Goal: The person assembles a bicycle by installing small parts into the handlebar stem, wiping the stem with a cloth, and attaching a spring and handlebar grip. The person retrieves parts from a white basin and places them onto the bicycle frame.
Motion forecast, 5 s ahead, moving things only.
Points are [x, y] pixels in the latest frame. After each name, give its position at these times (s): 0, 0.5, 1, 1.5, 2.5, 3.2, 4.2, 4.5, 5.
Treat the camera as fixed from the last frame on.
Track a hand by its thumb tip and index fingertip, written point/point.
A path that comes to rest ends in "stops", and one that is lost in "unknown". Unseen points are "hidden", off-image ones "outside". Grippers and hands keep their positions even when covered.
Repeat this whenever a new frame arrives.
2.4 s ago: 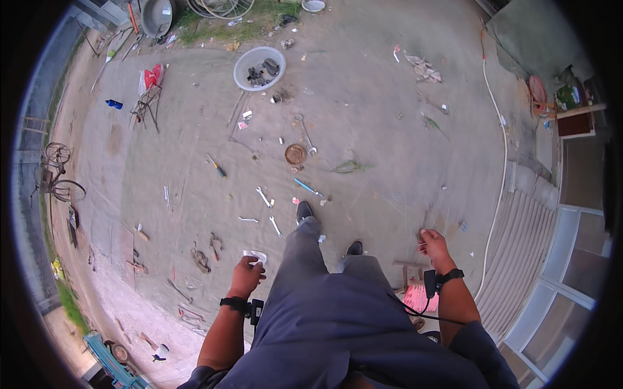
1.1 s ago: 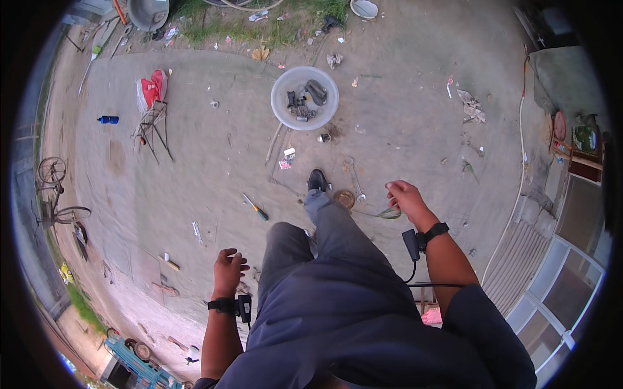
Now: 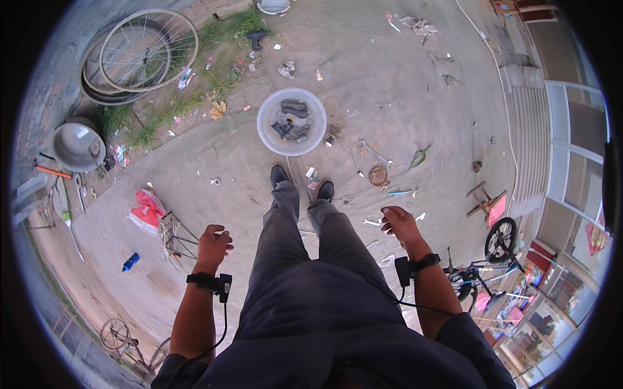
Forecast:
black headset collar with silver dots: hidden hidden hidden [307, 125] [307, 126] [282, 129] [276, 136] [279, 142] [269, 167]
black and silver spring-like spacer: hidden [301, 137] [301, 137] [301, 137] [301, 137] [301, 137] [296, 145] [289, 162] [300, 188]
left hand: [226, 233]/[223, 229] [233, 230]/[229, 225] [247, 189]/[243, 185] [270, 179]/[268, 179] [274, 166]/[274, 165] [272, 163]/[271, 145] [266, 163]/[267, 143] [270, 163]/[268, 148] [264, 177]/[261, 172]
right hand: [387, 210]/[382, 211] [384, 227]/[380, 228] [375, 233]/[372, 234] [314, 169]/[317, 165] [302, 139]/[302, 132] [284, 153]/[273, 149] [300, 151]/[301, 146] [290, 167]/[292, 166] [304, 191]/[296, 191]

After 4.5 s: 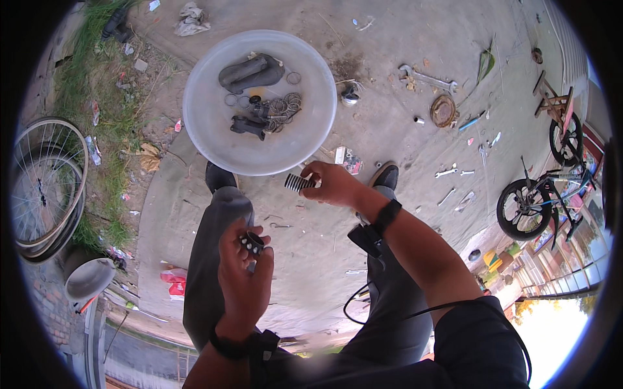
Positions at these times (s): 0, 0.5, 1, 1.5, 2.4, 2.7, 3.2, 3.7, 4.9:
black headset collar with silver dots: [251, 243] [265, 265] [301, 323] [311, 362] [493, 347] [548, 297] [593, 201] [602, 153] [598, 179]
black and silver spring-like spacer: [299, 184] [344, 244] [388, 298] [414, 315] [482, 307] [504, 299] [525, 298] [569, 262] [583, 216]
left hand: [266, 252]/[243, 221] [274, 264]/[264, 246] [302, 320]/[288, 294] [312, 356]/[297, 329] [483, 360]/[498, 329] [549, 305]/[550, 288] [592, 210]/[593, 195] [602, 162]/[602, 147] [599, 180]/[600, 180]
right hand: [305, 192]/[306, 179] [352, 241]/[338, 239] [395, 296]/[379, 289] [421, 316]/[408, 303] [483, 311]/[480, 296] [502, 307]/[501, 293] [523, 304]/[522, 294] [568, 269]/[565, 260] [583, 219]/[580, 215]

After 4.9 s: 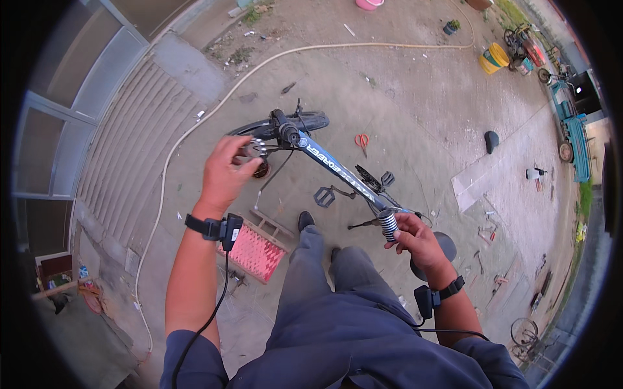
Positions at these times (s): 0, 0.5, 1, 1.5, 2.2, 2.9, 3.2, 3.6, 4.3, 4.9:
black headset collar with silver dots: [256, 149] [294, 148] [292, 143] [290, 136] [290, 137] [289, 132] stops
black and silver spring-like spacer: [388, 226] [373, 208] [370, 196] [365, 188] [363, 186] [316, 154] [306, 153] [302, 148] [291, 135] [291, 135]
left hand: [255, 162]/[248, 141] [292, 157]/[294, 136] [287, 158]/[285, 132] [280, 162]/[278, 140] [295, 148]/[286, 129] [272, 173]/[258, 146] [277, 189]/[261, 167] [275, 197]/[259, 177] [273, 209]/[256, 190] [272, 214]/[256, 196]
right hand: [395, 234]/[391, 220] [379, 216]/[375, 202] [377, 204]/[372, 191] [372, 192]/[367, 182] [369, 190]/[365, 181] [316, 166]/[315, 144] [310, 167]/[305, 145] [301, 162]/[296, 138] [308, 163]/[306, 136] [309, 156]/[307, 136]

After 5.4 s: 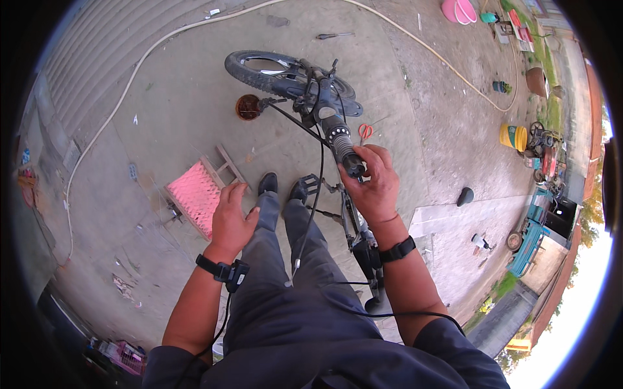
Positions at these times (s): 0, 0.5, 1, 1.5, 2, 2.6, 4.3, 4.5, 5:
left hand: [253, 209]/[243, 183] [282, 177]/[276, 149] [305, 171]/[304, 142] [355, 182]/[371, 164] [355, 177]/[362, 172] [360, 175]/[366, 173] [232, 289]/[217, 275] [238, 305]/[225, 295] [254, 338]/[245, 332]
right hand: [343, 166]/[356, 147] [337, 159]/[353, 126] [330, 156]/[336, 124] [343, 143]/[336, 125] [341, 145]/[336, 128] [339, 144]/[336, 128] [371, 242]/[377, 220] [367, 272]/[371, 246] [321, 308]/[316, 289]

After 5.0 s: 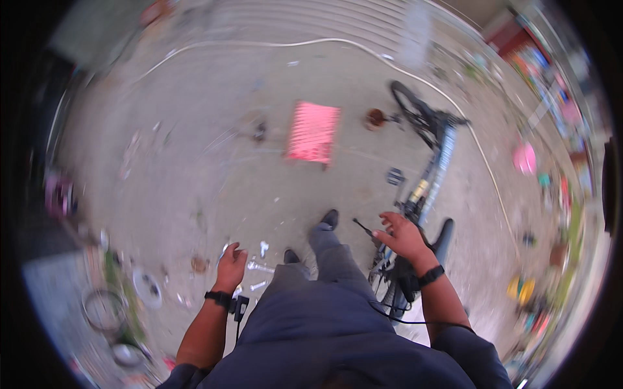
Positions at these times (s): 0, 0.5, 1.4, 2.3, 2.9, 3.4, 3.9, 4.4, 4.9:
left hand: [244, 252]/[236, 244] [230, 327]/[226, 326] [228, 352]/[233, 353] [181, 364]/[187, 365] [145, 344]/[149, 345] [143, 331]/[147, 330] [153, 320]/[157, 319] [156, 313]/[161, 313] [151, 310]/[156, 309]
right hand: [375, 234]/[382, 215] [299, 233]/[299, 218] [178, 234]/[182, 229] [147, 274]/[150, 269] [143, 275]/[147, 272] [155, 303]/[158, 300] [159, 300]/[162, 299] [160, 294]/[163, 293] [160, 297]/[164, 293]

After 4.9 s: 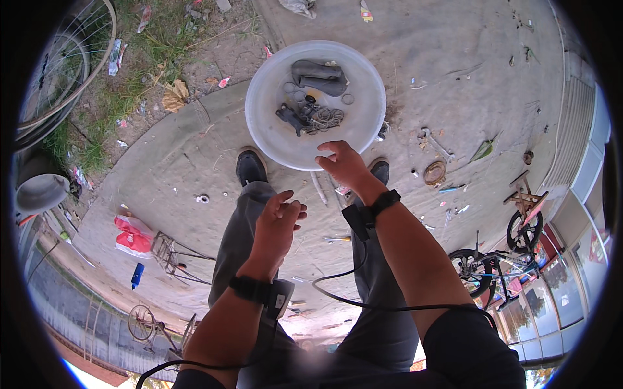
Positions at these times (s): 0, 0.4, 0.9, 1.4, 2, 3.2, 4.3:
black handlebar stem: [291, 119] [291, 119] [289, 117] [314, 143] [317, 181] [300, 180] [290, 168]
left hand: [295, 203]/[293, 195] [287, 201]/[289, 192] [274, 196]/[276, 188] [277, 184]/[279, 179] [284, 188]/[294, 181] [290, 199]/[285, 183] [293, 208]/[278, 170]
right hand: [316, 159]/[321, 149] [303, 133]/[310, 132] [305, 124]/[303, 126] [333, 147]/[335, 137] [336, 183]/[336, 166] [326, 167]/[319, 152] [312, 157]/[309, 141]

